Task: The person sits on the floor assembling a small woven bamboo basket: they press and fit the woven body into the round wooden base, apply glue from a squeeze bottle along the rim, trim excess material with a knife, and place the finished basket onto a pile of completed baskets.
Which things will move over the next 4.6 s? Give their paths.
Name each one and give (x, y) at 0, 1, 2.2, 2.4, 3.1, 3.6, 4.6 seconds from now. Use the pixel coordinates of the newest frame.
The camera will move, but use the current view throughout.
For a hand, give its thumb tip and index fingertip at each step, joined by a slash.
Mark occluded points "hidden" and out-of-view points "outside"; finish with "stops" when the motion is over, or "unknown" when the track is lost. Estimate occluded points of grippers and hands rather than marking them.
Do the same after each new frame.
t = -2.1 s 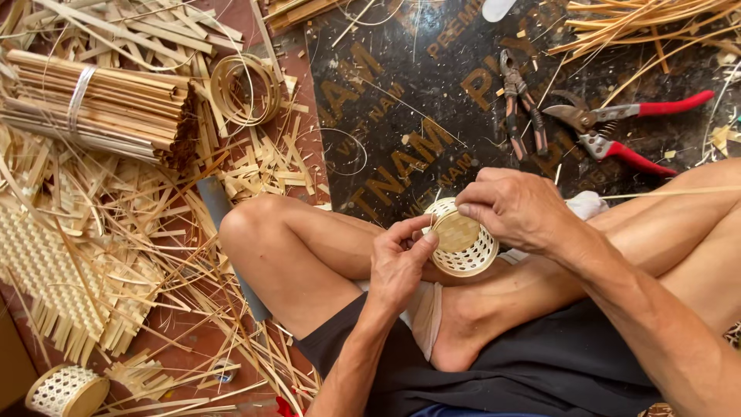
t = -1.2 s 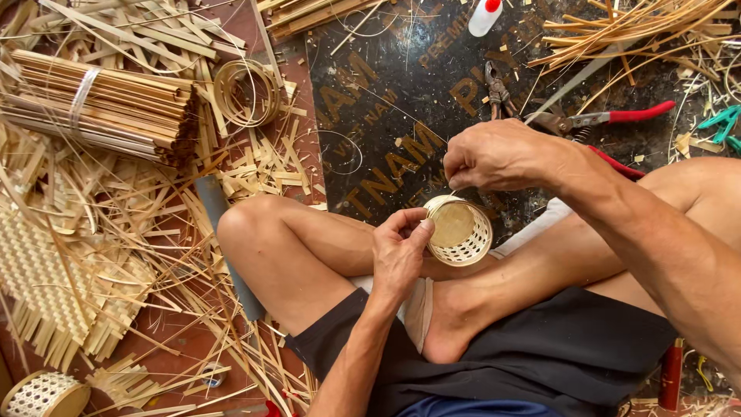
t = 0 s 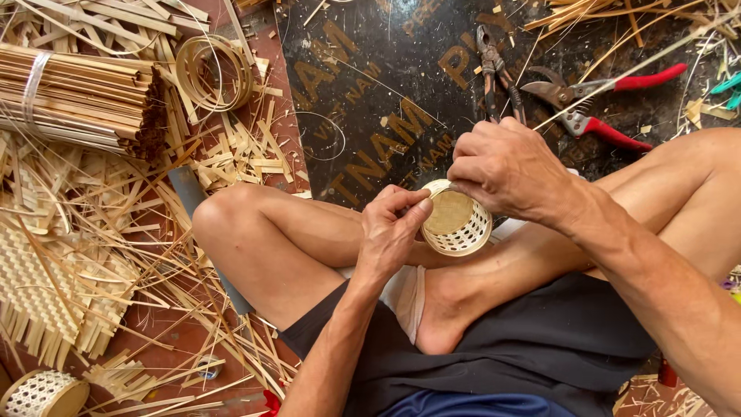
small woven bamboo basket: (455, 219) (453, 214) (451, 175) (445, 180) (433, 179) (424, 200) (455, 188)
long thin bamboo strip: (602, 90) (644, 155) (669, 129) (707, 3) (506, 290) (551, 265) (674, 198)
left hand: (428, 202)/(429, 195) (430, 194)/(431, 184) (422, 154)/(426, 140) (417, 160)/(419, 150) (414, 161)/(418, 151) (399, 183)/(403, 172) (417, 175)/(418, 164)
right hand: (457, 190)/(464, 182) (451, 181)/(463, 181) (507, 134)/(507, 138) (489, 114)/(498, 120) (443, 194)/(453, 179) (440, 201)/(446, 192) (735, 288)/outside

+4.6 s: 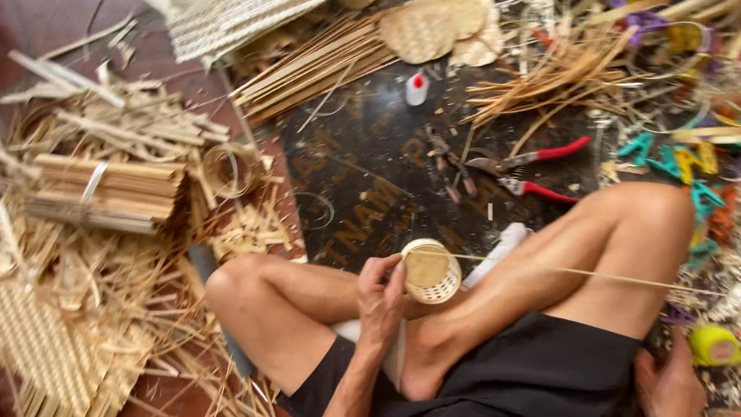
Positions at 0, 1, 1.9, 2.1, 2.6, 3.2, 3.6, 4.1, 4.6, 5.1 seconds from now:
small woven bamboo basket: (430, 272) (433, 271) (430, 268) (429, 268) (432, 260) (434, 263) (436, 259) (441, 266) (437, 264) (445, 252)
knife with red-brown handle: hidden (437, 285) (570, 178) (595, 171) (599, 114) (551, 101) (510, 89) stops
long thin bamboo strip: (567, 271) (563, 251) hidden hidden hidden hidden hidden hidden hidden hidden
left hand: (401, 265)/(402, 257) (404, 269)/(404, 253) (402, 262)/(403, 250) (402, 261)/(403, 246) (406, 253)/(407, 243) (408, 256)/(410, 247) (410, 252)/(412, 244) (416, 258)/(417, 249) (414, 255)/(414, 246) (429, 253)/(430, 245)
right hand: (642, 332)/(655, 319) (458, 321)/(448, 284) (567, 227)/(573, 207) (616, 185)/(614, 182) (613, 144)/(600, 130) (551, 124)/(521, 99) (439, 226)/(434, 221) (426, 243)/(430, 239) (436, 248)/(432, 247) (431, 240)/(431, 237)

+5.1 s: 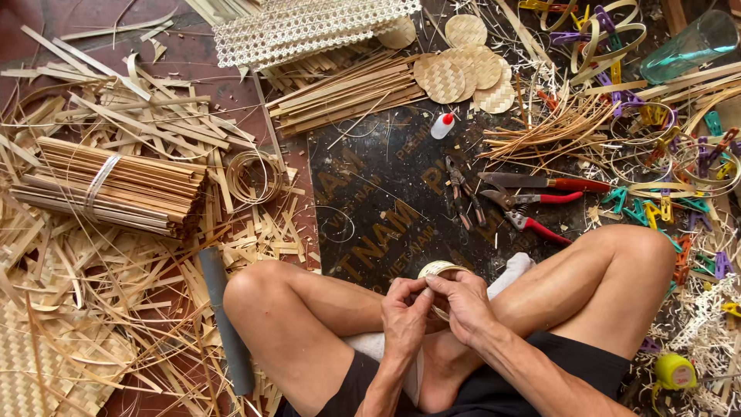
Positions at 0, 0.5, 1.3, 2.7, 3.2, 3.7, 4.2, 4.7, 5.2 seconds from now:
small woven bamboo basket: (443, 288) (441, 288) (431, 291) (433, 343) (434, 354) (440, 349) (427, 339) (408, 323) (410, 298)
left hand: (430, 288)/(430, 281) (429, 291)/(430, 284) (413, 295)/(412, 286) (404, 326)/(406, 299) (401, 324)/(410, 314) (419, 357)/(414, 341) (412, 361)/(401, 347) (387, 340)/(379, 332) (375, 324)/(372, 316)
right hand: (431, 276)/(430, 273) (430, 278)/(427, 276) (415, 286)/(410, 282) (431, 306)/(410, 291) (436, 317)/(416, 300) (459, 340)/(438, 313) (446, 345)/(415, 321) (417, 326)/(388, 306) (426, 325)/(415, 266)

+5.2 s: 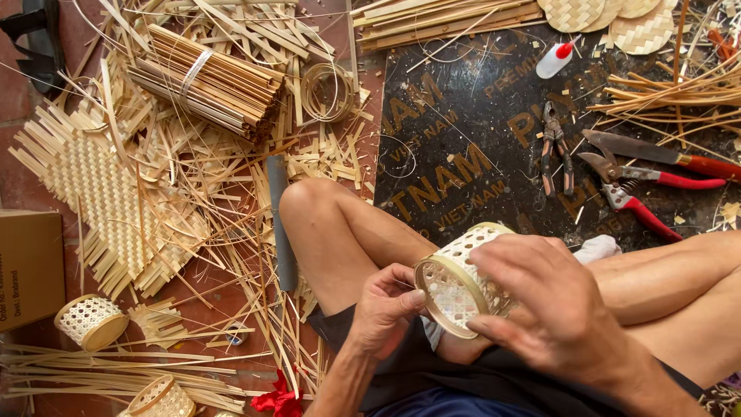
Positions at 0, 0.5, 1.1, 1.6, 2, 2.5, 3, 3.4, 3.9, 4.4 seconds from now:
small woven bamboo basket: (465, 280) (471, 235) (488, 242) (501, 267) (499, 265) (495, 263) (488, 263) (486, 261) (494, 261) (506, 262)
left hand: (420, 293)/(419, 282) (433, 251)/(435, 245) (462, 253)/(460, 253) (476, 275)/(475, 278) (472, 276)/(472, 277) (469, 276)/(470, 276) (452, 276)/(451, 273) (453, 278)/(454, 278) (463, 260)/(464, 254) (481, 249)/(486, 235)
right hand: (476, 320)/(482, 251) (504, 244)/(496, 217) (464, 272)/(471, 261) (473, 293)/(478, 282) (473, 295)/(479, 285) (468, 292)/(471, 282) (453, 288)/(454, 283) (455, 294)/(459, 287) (476, 275)/(470, 261) (509, 237)/(508, 225)

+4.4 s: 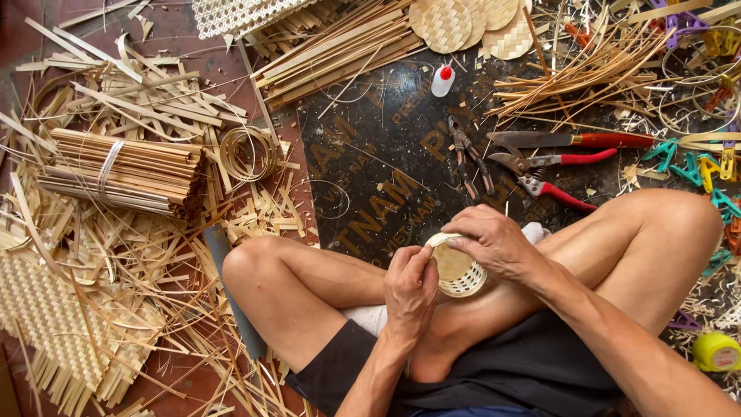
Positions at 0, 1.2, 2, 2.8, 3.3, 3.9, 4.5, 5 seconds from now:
small woven bamboo basket: (455, 265) (449, 264) (451, 263) (437, 244) (445, 256) (448, 253) (447, 238) (442, 225)
left hand: (430, 260)/(430, 246) (426, 250)/(427, 244) (436, 267)/(425, 264) (415, 231)/(407, 217) (423, 236)/(423, 232) (430, 240)/(436, 226) (424, 227)/(435, 210) (418, 190)/(432, 183)
right hand: (452, 241)/(449, 231) (432, 243)/(433, 239) (441, 259)/(445, 248) (446, 213)/(443, 208) (440, 231)/(441, 233) (467, 233)/(461, 231) (451, 210)/(452, 214) (455, 188)/(453, 183)

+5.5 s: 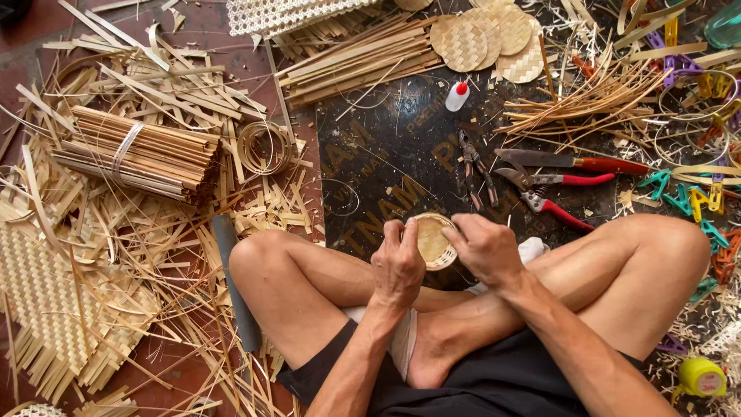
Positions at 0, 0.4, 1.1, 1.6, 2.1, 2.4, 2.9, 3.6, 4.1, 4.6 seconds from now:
small woven bamboo basket: (432, 241) (434, 245) (433, 239) (431, 233) (431, 233) (430, 234) (431, 235) (435, 251) (404, 242) (424, 223)
left hand: (408, 239)/(412, 218) (410, 242)/(414, 221) (409, 238)/(414, 218) (410, 233)/(416, 215) (410, 228)/(413, 208) (409, 232)/(414, 212) (390, 249)/(391, 211) (449, 285)/(415, 220) (424, 259)/(367, 213) (429, 262)/(390, 225)
right hand: (447, 230)/(454, 228) (452, 220)/(453, 229) (450, 224)/(447, 225) (439, 208)/(444, 214) (445, 210)/(446, 213) (451, 231)/(450, 224) (472, 231)/(462, 218) (468, 229)/(466, 240) (480, 174)/(478, 167) (453, 220)/(446, 208)

